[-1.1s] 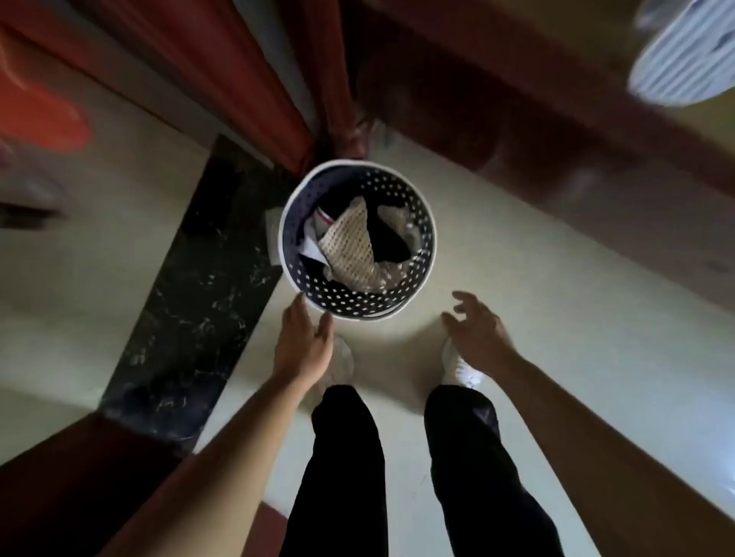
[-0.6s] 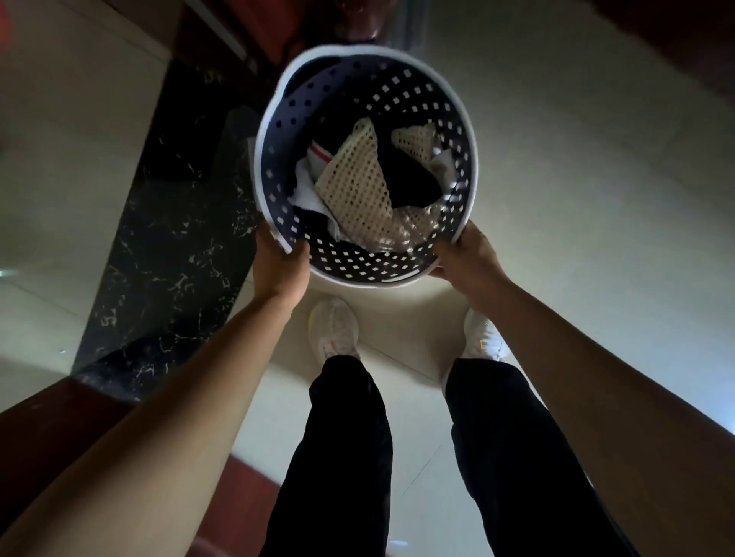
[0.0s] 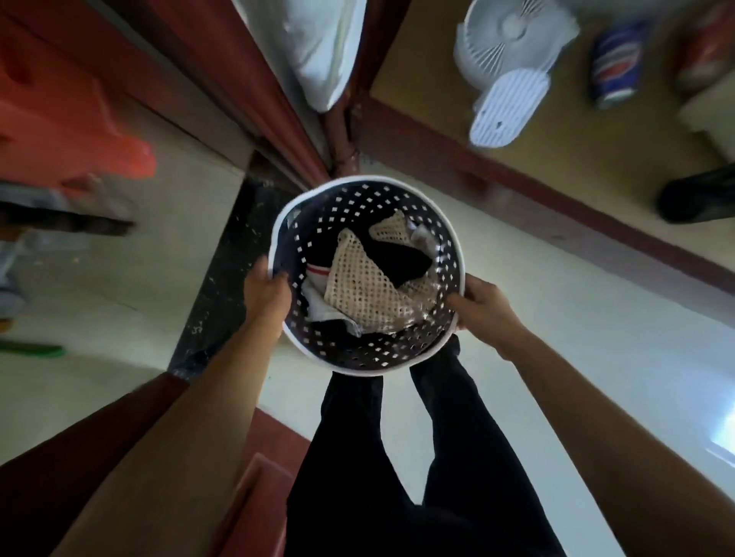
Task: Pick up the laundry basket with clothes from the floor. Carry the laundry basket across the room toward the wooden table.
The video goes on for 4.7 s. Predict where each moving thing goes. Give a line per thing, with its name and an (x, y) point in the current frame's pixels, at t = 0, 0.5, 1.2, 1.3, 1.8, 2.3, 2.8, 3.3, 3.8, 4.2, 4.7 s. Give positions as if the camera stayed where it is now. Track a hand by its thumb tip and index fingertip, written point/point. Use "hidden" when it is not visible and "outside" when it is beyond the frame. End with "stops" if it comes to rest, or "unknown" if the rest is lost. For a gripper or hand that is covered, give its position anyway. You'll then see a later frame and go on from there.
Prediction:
perforated purple laundry basket with clothes: (366, 276) (470, 229) hidden outside hidden hidden hidden hidden hidden hidden hidden
left hand: (282, 277)/(281, 267) (163, 306)/(177, 270) outside outside unknown
right hand: (453, 301)/(443, 298) outside outside outside outside outside outside outside outside unknown

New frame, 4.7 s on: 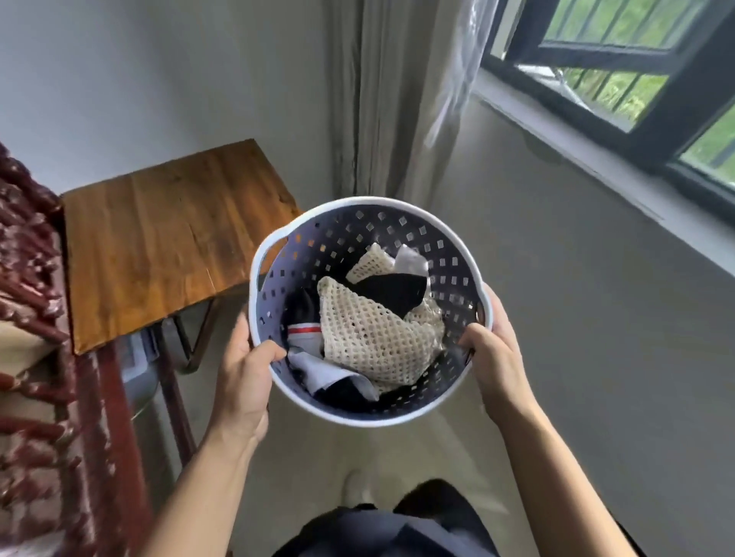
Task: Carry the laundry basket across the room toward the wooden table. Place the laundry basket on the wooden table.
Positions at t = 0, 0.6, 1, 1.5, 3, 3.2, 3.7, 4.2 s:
perforated purple laundry basket with clothes: (370, 311) (290, 159) (194, 150) (165, 158) (116, 147) (94, 146) (57, 144) (54, 141)
left hand: (278, 353)/(283, 302) (239, 198)/(230, 164) (153, 191)/(137, 174) (121, 193)/(116, 174) (122, 188)/(113, 203) (98, 185)/(87, 203) (49, 183)/(45, 189) (81, 177)/(78, 188)
right hand: (461, 345)/(449, 283) (352, 162)/(334, 132) (254, 143)/(232, 123) (211, 151)/(209, 141) (154, 151)/(160, 142) (129, 150)/(138, 141) (85, 151)/(103, 144) (107, 147)/(108, 147)

